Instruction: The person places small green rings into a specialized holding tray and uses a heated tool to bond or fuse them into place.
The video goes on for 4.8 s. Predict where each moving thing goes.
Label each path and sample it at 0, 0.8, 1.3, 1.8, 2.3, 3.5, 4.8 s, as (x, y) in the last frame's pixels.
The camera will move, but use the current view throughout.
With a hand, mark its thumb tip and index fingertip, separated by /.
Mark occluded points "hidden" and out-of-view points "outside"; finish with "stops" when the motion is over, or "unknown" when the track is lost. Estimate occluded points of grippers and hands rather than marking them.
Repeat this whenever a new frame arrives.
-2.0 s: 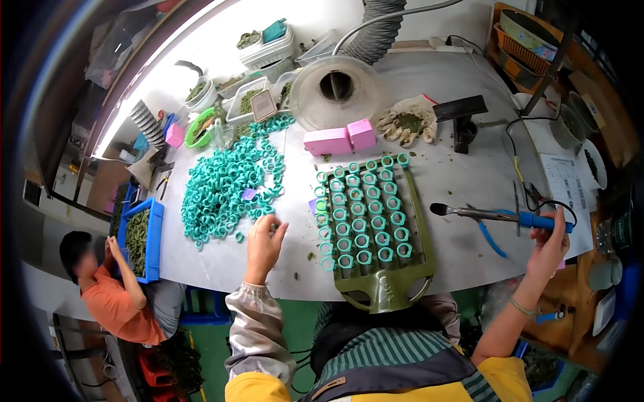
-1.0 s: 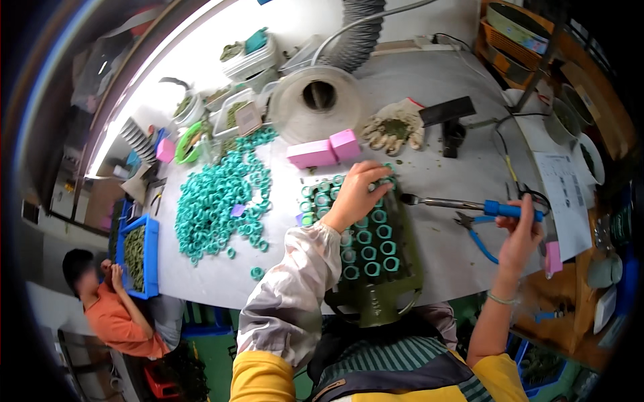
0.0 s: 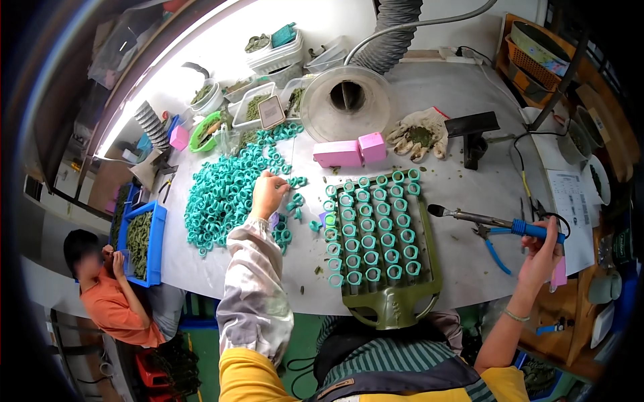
blue-handled soldering iron: (499, 223) (497, 228) (496, 232) (496, 234) (495, 236) (497, 242) (501, 249)
small teal ring: (291, 183) (418, 204) stops
small teal ring: hidden hidden hidden (338, 189) (414, 217) (420, 218) (420, 218)
left hand: (285, 186)/(282, 182) (415, 211)/(422, 198) (315, 182)/(316, 180) (345, 197)/(344, 190) (413, 226)/(419, 213) (284, 209)/(290, 202) (418, 243)/(428, 228)

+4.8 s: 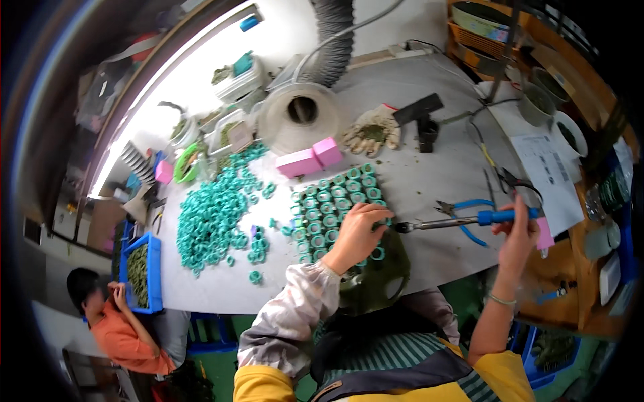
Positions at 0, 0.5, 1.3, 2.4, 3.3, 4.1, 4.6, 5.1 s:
blue-handled soldering iron: (467, 220) (473, 224) (468, 230) (473, 241) (495, 218) (496, 206) stops
olive green slotted tray: (353, 240) (353, 240) (353, 240) (353, 240) (353, 240) (290, 252) (271, 265) (296, 280)
small teal ring: (369, 181) (369, 181) (369, 181) (369, 181) (369, 181) (366, 209) (357, 237) (392, 271)
small teal ring: (373, 194) (373, 194) (373, 194) (373, 194) (373, 194) (356, 230) (345, 256) (375, 288)
small teal ring: (379, 205) (379, 205) (379, 205) (379, 205) (379, 205) (347, 251) (333, 276) (358, 304)
small teal ring: (384, 222) (385, 218) (385, 218) (385, 218) (385, 218) (337, 272) (320, 295) (341, 320)
small teal ring: hidden (272, 219) (387, 234) (391, 231) (391, 231) (328, 293) (309, 314) (324, 335)
small teal ring: hidden hidden hidden (391, 245) (393, 245) (325, 308) (308, 325) (317, 341)
left hand: (384, 230)/(391, 214) (276, 225)/(275, 215) (388, 241)/(395, 227) (391, 255)/(396, 239) (318, 304)/(322, 285) (221, 295)/(239, 281) (203, 299)/(223, 278) (222, 288)/(242, 274)
right hand: (521, 198)/(505, 210) (534, 204)/(517, 216) (522, 209)/(505, 221) (529, 218)/(513, 231) (549, 214)/(533, 221) (551, 207)/(539, 209) (549, 204)/(536, 204) (551, 204)/(539, 203)

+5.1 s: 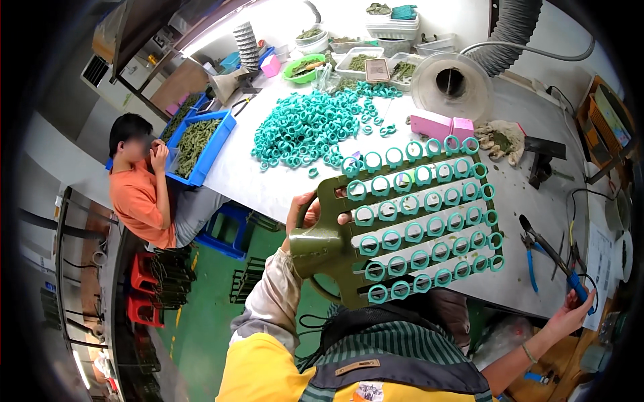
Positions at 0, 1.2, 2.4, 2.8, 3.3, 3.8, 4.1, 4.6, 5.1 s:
blue-handled soldering iron: (560, 262) (566, 268) (489, 182) (475, 170) (541, 174) (568, 160) (557, 154) stops
olive green slotted tray: (394, 223) (455, 209) (458, 215) stops
small green paper slip: (409, 176) (409, 176) (409, 176) (409, 176) (409, 176) (407, 171) (350, 154) (386, 148) (498, 319)
small purple paper slip: (347, 156) (347, 156) (347, 156) (347, 156) (347, 156) (347, 156) (348, 162) (382, 158) hidden
small teal ring: hidden hidden (402, 153) (415, 150) stops
left hand: (308, 191)/(342, 188) (485, 284)/(482, 256) (401, 162)/(404, 153) (415, 156)/(419, 146) (398, 163)/(397, 153) (393, 178)/(398, 174) (347, 159)/(345, 155) (377, 155)/(378, 145) (486, 316)/(503, 306)
right hand: (593, 294)/(585, 287) (595, 300)/(584, 296) (536, 206)/(524, 204) (514, 184)/(500, 184) (577, 201)/(564, 201) (600, 166)/(594, 169) (587, 158)/(578, 164) (562, 217)/(555, 216) (491, 324)/(494, 317)

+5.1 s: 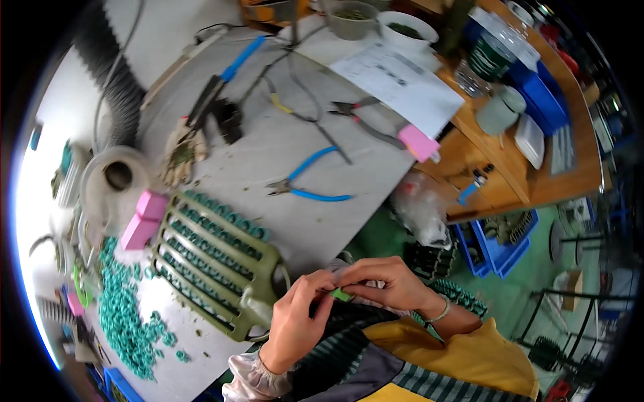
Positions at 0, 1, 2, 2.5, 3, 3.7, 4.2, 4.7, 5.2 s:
blue-handled soldering iron: (221, 82) (221, 82) (224, 86) (205, 90) (184, 227) (181, 245) (182, 255) (188, 246) (191, 227)
small teal ring: hidden hidden hidden (144, 265) (151, 262) (158, 256) stops
small teal ring: hidden hidden hidden hidden hidden hidden (158, 313) (149, 272) (167, 237)
left hand: (333, 298)/(331, 276) (241, 327)/(245, 311) (187, 325)/(172, 321) (143, 267)/(145, 272) (158, 263)/(150, 254) (167, 255)/(159, 248) (155, 318)/(154, 313) (152, 279)/(150, 276) (171, 243)/(162, 230)
right hand: (352, 286)/(344, 280) (454, 217)/(453, 218) (268, 33)/(271, 42) (290, 37)/(279, 48) (230, 180)/(227, 189) (218, 205)/(218, 216) (230, 202)/(227, 215) (238, 193)/(235, 206) (235, 190)/(232, 200)

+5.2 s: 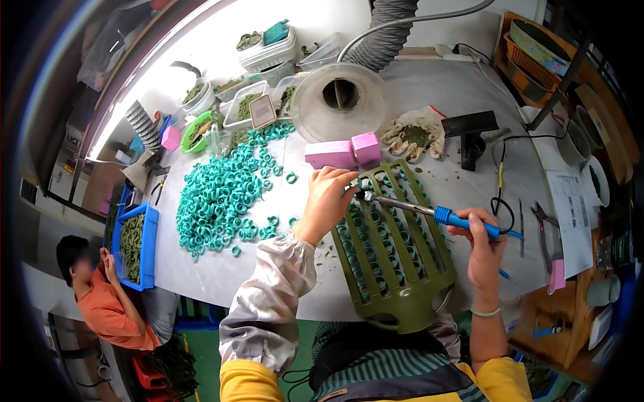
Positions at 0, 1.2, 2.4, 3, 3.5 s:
blue-handled soldering iron: (429, 211) (443, 219) (453, 212) (455, 215) (464, 213)
small teal ring: hidden (309, 182) (371, 175) stops
small teal ring: (291, 178) (291, 178) (291, 178) (296, 176) (320, 170)
left hand: (355, 191)/(357, 174) (313, 186)/(316, 173) (353, 168)/(352, 159) (292, 170)/(299, 166) (322, 175)/(325, 166)
right hand: (474, 216)/(462, 218) (495, 222)/(481, 224) (501, 217)/(488, 220) (505, 217)/(491, 221) (513, 219)/(498, 222)

